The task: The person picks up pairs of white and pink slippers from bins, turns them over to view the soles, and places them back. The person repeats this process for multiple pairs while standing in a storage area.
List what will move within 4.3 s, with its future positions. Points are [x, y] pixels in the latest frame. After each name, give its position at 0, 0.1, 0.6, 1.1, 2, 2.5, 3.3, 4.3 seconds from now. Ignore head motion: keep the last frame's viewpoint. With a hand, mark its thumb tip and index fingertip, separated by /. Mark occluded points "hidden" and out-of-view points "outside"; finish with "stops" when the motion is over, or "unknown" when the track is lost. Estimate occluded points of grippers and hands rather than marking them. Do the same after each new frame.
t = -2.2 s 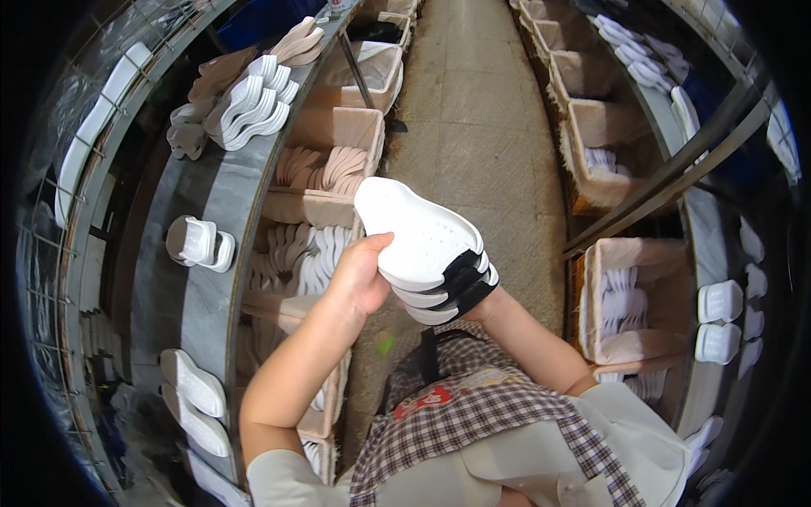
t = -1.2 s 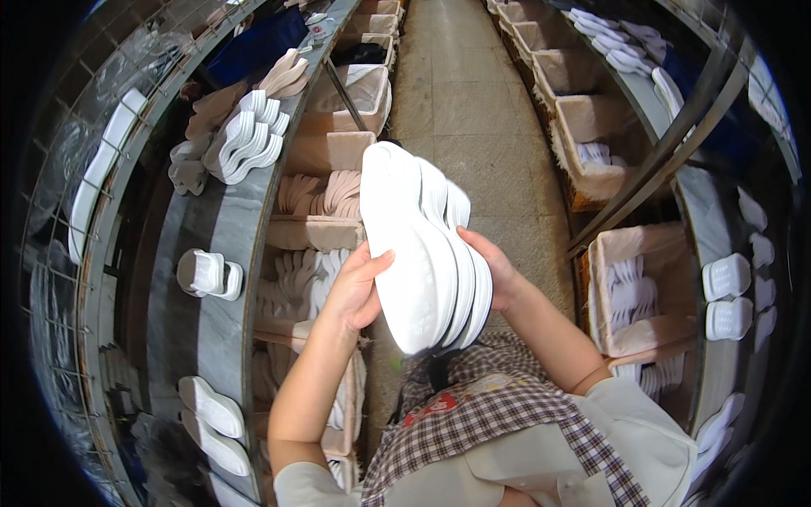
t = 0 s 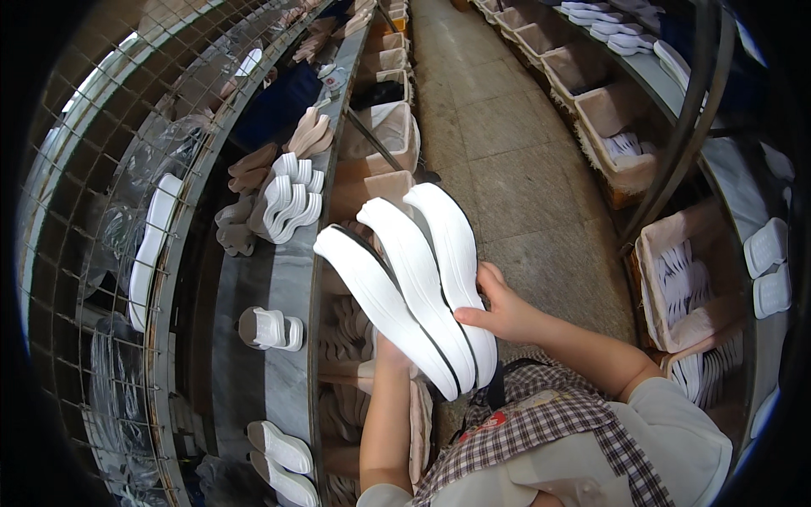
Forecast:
stack of white soles with black treads: [412, 289] [413, 288] [408, 299] [426, 329] [440, 314] [441, 301] [413, 337] [407, 315]
short stack of white soles with black treads: [271, 330] [271, 330] [271, 330] [271, 330] [271, 330] [271, 330] [271, 330] [379, 347]
left hand: [394, 303]/[410, 284] [394, 303]/[408, 284] [388, 308]/[407, 289] [405, 327]/[427, 311] [398, 338]/[411, 306] [366, 346]/[384, 316] [265, 344]/[264, 353] [386, 362]/[387, 351]
right hand: [454, 315]/[466, 256] [458, 319]/[463, 255] [465, 331]/[461, 256] [490, 325]/[458, 296] [498, 314]/[464, 302] [508, 308]/[464, 301] [439, 333]/[431, 325] [429, 326]/[427, 316]

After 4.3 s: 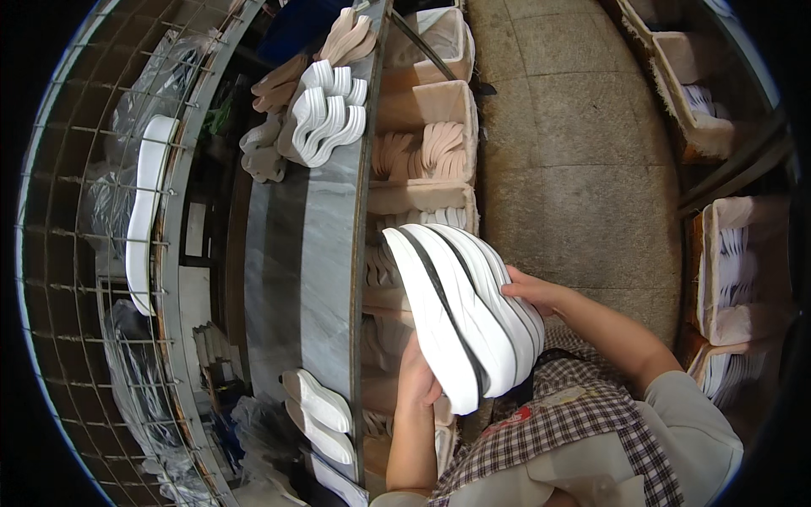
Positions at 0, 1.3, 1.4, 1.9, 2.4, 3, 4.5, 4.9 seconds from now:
stack of white soles with black treads: [488, 304] [414, 356] [400, 345] [424, 334] [422, 323] [422, 323] hidden hidden
short stack of white soles with black treads: [437, 317] [399, 368] [383, 358] [407, 337] [404, 334] [404, 334] hidden hidden
left hand: [443, 335]/[443, 317] [397, 418]/[383, 414] [381, 400]/[365, 398] [410, 373]/[398, 367] [392, 335]/[385, 335] [397, 342]/[384, 343] [222, 242]/[210, 245] [218, 222]/[223, 234]
right hand: [497, 289]/[490, 267] [516, 328]/[518, 326] [532, 346]/[534, 344] [576, 361]/[579, 362] [566, 360]/[567, 361] [560, 356]/[562, 357] [348, 104]/[353, 104] [454, 110]/[462, 112]

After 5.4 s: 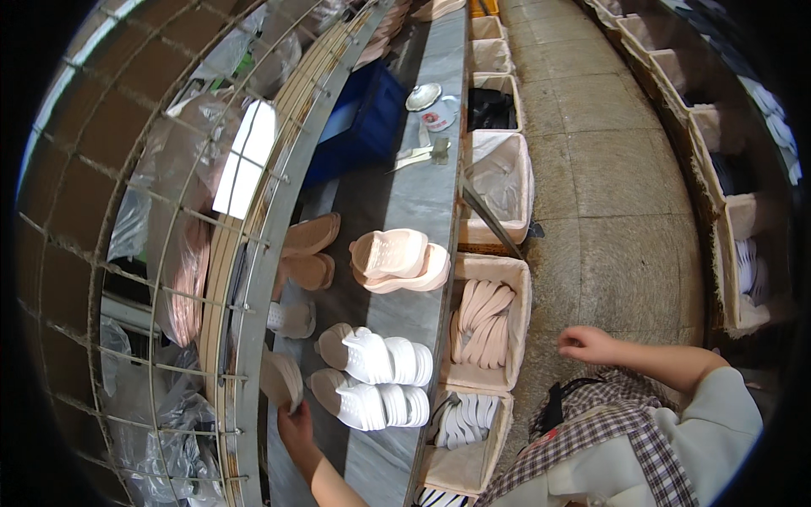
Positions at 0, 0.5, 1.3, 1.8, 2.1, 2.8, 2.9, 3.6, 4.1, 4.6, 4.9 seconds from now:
pair of white soles with grey treads: [281, 378] [459, 349] [562, 331] [563, 321] [557, 312] [533, 317] [530, 316] [525, 321] [529, 319] [473, 354] [471, 359]
left hand: [282, 403]/[285, 393] [466, 447]/[448, 411] [550, 313]/[563, 310] [557, 317]/[547, 297] [556, 324]/[533, 291] [525, 320]/[541, 298] [520, 320]/[533, 298] [509, 321]/[524, 304] [516, 323]/[513, 299] [454, 354]/[500, 301] [484, 340]/[500, 305]
right hand: [562, 356]/[561, 346] [533, 357]/[481, 317] [600, 291]/[565, 315] [606, 290]/[566, 298] [614, 306]/[575, 284] [605, 349]/[570, 298] [600, 350]/[569, 299] [594, 324]/[580, 322] [603, 327]/[570, 297] [634, 256]/[581, 247] [607, 303]/[560, 266]

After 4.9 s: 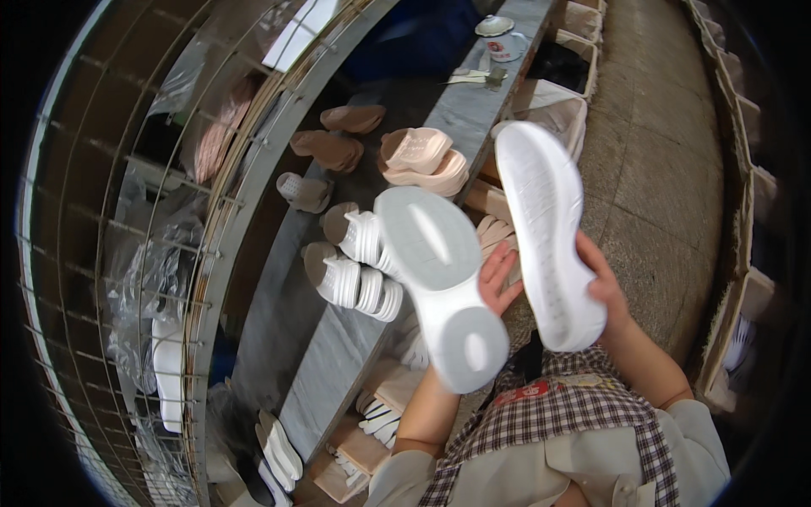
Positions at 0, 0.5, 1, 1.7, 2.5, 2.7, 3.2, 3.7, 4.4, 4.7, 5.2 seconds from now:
pair of white soles with grey treads: [441, 285] [505, 285] [527, 321] [479, 365] [519, 408] [507, 412] [416, 349] [413, 341] [429, 354] [422, 351] [422, 351]
tall stack of white soles: [354, 283] [354, 283] [355, 279] [398, 393] [407, 341] [442, 356] stops
left hand: [459, 271]/[490, 243] [381, 312]/[364, 301] [321, 278]/[351, 282] [371, 400]/[388, 384] [409, 351]/[401, 351] [434, 368]/[420, 353] [400, 360]/[409, 361] [404, 346]/[396, 332] [424, 371]/[412, 355] [413, 366]/[408, 350] [454, 374]/[453, 356]
right hand: [590, 288]/[563, 231] [517, 302]/[503, 279] [549, 322]/[514, 302] [489, 389]/[503, 348] [505, 423]/[528, 406] [492, 426]/[504, 412] [416, 360]/[424, 349] [412, 357]/[420, 349] [452, 430]/[451, 428] [479, 427]/[479, 424] [534, 398]/[533, 396]

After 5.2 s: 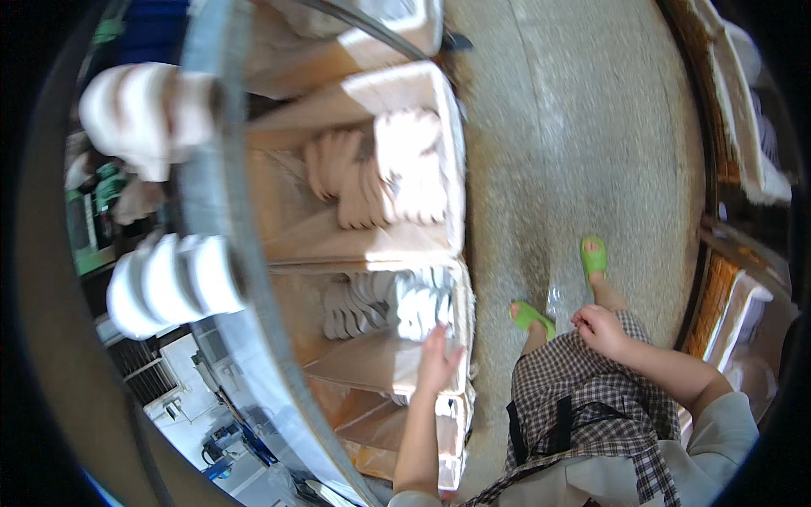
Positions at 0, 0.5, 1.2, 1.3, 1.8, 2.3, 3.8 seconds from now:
second pair of white soles: [134, 291] [134, 291] [139, 293] [120, 323] outside [690, 267] hidden
left hand: [458, 350]/[443, 328] [172, 364]/[165, 358] [162, 310]/[165, 298] [158, 356]/[162, 334] outside/[373, 425] [620, 245]/[608, 221] [715, 392]/[681, 191]
right hand: [581, 326]/[579, 323] [636, 292]/[635, 285] [561, 273]/[560, 264] [555, 268]/[552, 254] unknown

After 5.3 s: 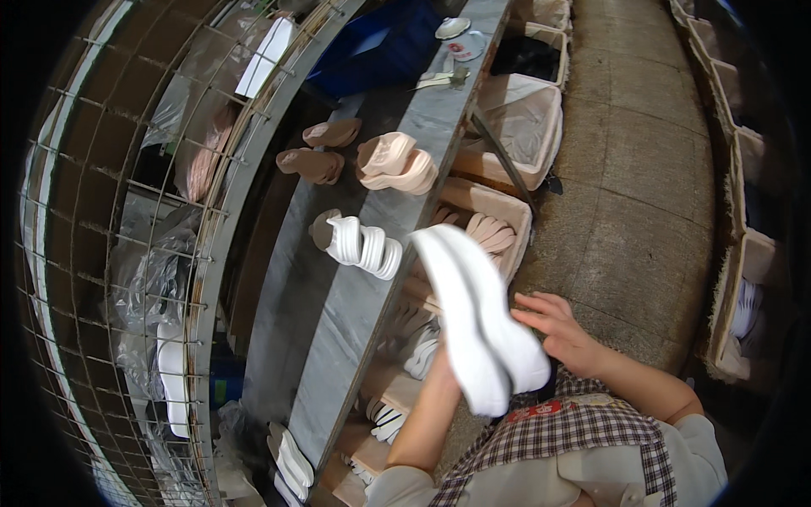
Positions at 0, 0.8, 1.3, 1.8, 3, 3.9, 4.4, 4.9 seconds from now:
second pair of white soles: [479, 317] [325, 257] [513, 343] [547, 423] [364, 340] [409, 333] hidden hidden
second tall stack of white soles: [357, 243] [380, 262] [535, 324] [565, 402] [391, 334] [425, 342] hidden hidden
left hand: [459, 307]/[482, 294] [311, 243]/[336, 232] [487, 335]/[428, 309] [500, 425]/[514, 386] [367, 363]/[360, 359] [410, 338]/[394, 324] [423, 337]/[421, 322] [444, 344]/[441, 334]
right hand: [537, 347]/[518, 309] [355, 224]/[350, 250] [511, 308]/[497, 308] [532, 392]/[525, 397] [409, 314]/[412, 320] [485, 409]/[484, 405] [477, 401]/[476, 397] [490, 408]/[489, 404]

